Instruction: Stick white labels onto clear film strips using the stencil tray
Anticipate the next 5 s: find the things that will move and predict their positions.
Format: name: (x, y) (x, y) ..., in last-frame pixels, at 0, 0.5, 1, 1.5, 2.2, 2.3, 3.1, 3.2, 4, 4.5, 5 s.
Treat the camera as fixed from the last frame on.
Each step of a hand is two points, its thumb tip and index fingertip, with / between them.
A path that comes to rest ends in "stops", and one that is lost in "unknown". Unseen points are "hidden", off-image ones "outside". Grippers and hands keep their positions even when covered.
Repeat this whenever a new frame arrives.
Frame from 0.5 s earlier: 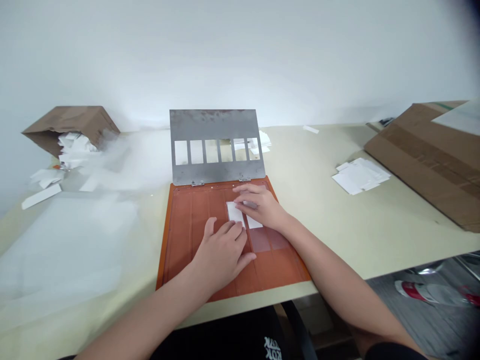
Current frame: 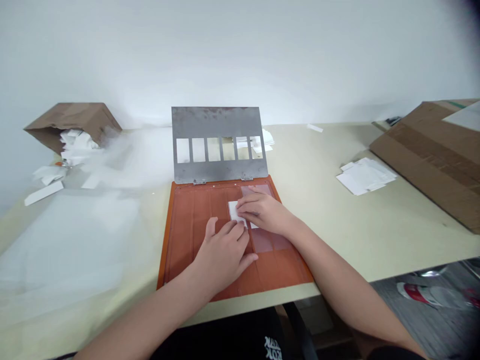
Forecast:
left hand: (254, 253)/(247, 232) (255, 253)/(247, 232) (255, 253)/(247, 232) (255, 254)/(248, 234) (256, 254)/(248, 234) (256, 254)/(248, 233) (253, 253)/(247, 234) (253, 252)/(246, 236) (227, 228)/(241, 238) (234, 226)/(230, 203) (232, 214)/(227, 201)
right hand: (240, 213)/(239, 218) (243, 211)/(240, 218) (243, 212)/(239, 217) (242, 213)/(239, 218) (244, 211)/(240, 219) (244, 212)/(240, 220) (258, 209)/(240, 219) (259, 208)/(245, 220) (241, 209)/(240, 205) (239, 217)/(243, 203) (242, 212)/(244, 203)

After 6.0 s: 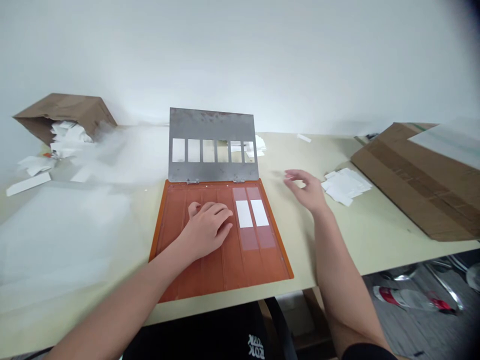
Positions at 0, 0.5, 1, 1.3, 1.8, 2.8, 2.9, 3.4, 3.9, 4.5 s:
left hand: (226, 223)/(229, 221) (233, 216)/(242, 201) (227, 218)/(241, 207) (226, 217)/(241, 205) (227, 216)/(241, 204) (241, 217)/(243, 205) stops
right hand: (288, 180)/(287, 174) (251, 216)/(250, 196) (249, 227)/(248, 201) (249, 230)/(248, 203) stops

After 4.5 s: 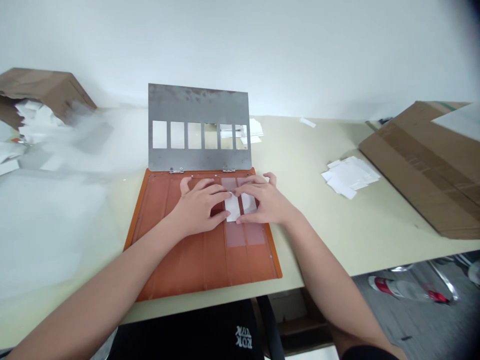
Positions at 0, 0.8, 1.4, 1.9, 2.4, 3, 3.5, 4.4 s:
left hand: (227, 211)/(231, 199) (236, 226)/(232, 201) (234, 220)/(230, 202) (233, 221)/(230, 202) (232, 219)/(232, 200) (231, 222)/(233, 203) (239, 241)/(239, 221) (238, 236)/(237, 222)
right hand: (236, 224)/(236, 199) (236, 225)/(234, 200) (234, 210)/(237, 206) (234, 203)/(237, 205) stops

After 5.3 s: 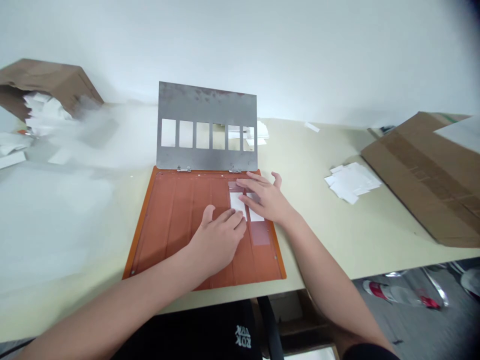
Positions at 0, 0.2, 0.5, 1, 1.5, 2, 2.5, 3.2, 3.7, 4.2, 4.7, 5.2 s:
white label with clear film strip: (238, 204) (237, 204) (237, 204) (236, 204) (236, 203) (236, 203) (236, 203) (237, 205) (236, 205) (236, 204) (283, 175) (334, 181)
left hand: (234, 231)/(242, 224) (234, 230)/(242, 224) (233, 231)/(241, 225) (238, 231)/(242, 224) (241, 232)/(244, 223) (241, 234)/(243, 221) (240, 235)/(241, 222) (240, 231)/(236, 227) (233, 223)/(233, 225) (246, 236)/(235, 223) (250, 240)/(244, 223) (248, 235)/(238, 222)
right hand: (240, 196)/(237, 185) (241, 194)/(237, 185) (243, 193)/(239, 188) (243, 203)/(239, 208) (245, 204)/(239, 210) (247, 203)/(239, 212) (250, 206)/(233, 210) (247, 194)/(239, 190) (237, 195)/(240, 196) (234, 197)/(240, 194) (288, 172)/(286, 160) (343, 186)/(356, 188)

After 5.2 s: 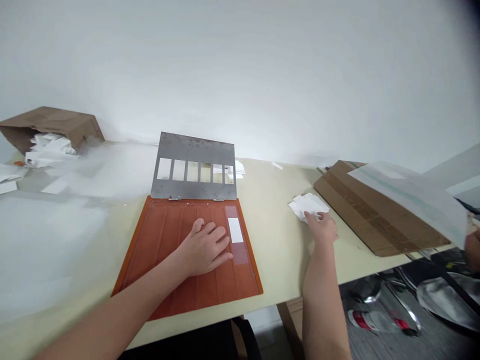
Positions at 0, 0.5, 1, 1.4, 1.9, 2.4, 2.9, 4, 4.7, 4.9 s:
left hand: (231, 253)/(223, 243) (229, 251)/(221, 246) (228, 249)/(222, 246) (227, 248)/(221, 246) (227, 249)/(220, 247) (226, 248)/(224, 246) (226, 227)/(233, 220) (223, 225)/(234, 221) (227, 233)/(234, 235) (224, 236)/(234, 233)
right hand: (306, 213)/(316, 214) (295, 215)/(307, 221) (297, 212)/(308, 216) (296, 211)/(307, 211) (304, 212)/(311, 207) (297, 205)/(304, 199) (244, 223)/(242, 212) (243, 245)/(246, 220) (241, 253)/(242, 234) (248, 248)/(241, 243)

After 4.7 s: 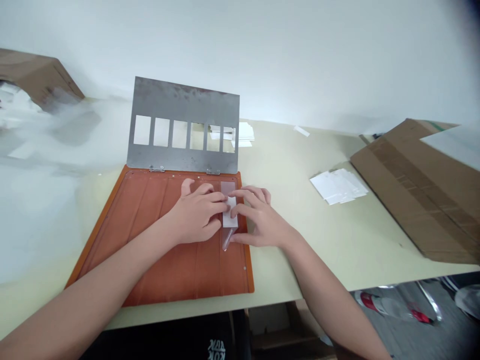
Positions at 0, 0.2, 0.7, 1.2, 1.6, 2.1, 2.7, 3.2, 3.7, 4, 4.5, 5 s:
left hand: (213, 216)/(223, 217) (209, 219)/(224, 215) (211, 223)/(226, 214) (227, 224)/(224, 216) (226, 224)/(230, 207) (226, 223)/(233, 202) (225, 222)/(232, 202) (227, 222)/(229, 214) (237, 250)/(232, 232) (239, 252)/(233, 233) (239, 253)/(234, 231) (240, 253)/(235, 230)
right hand: (229, 241)/(233, 218) (239, 236)/(231, 229) (238, 220)/(238, 222) (235, 214)/(237, 215) (234, 212)/(236, 213) (234, 210)/(237, 212) (234, 210)/(235, 203) (234, 209)/(233, 209) (235, 211)/(232, 206) (235, 204)/(233, 201) (236, 209)/(231, 212) (239, 211)/(229, 213)

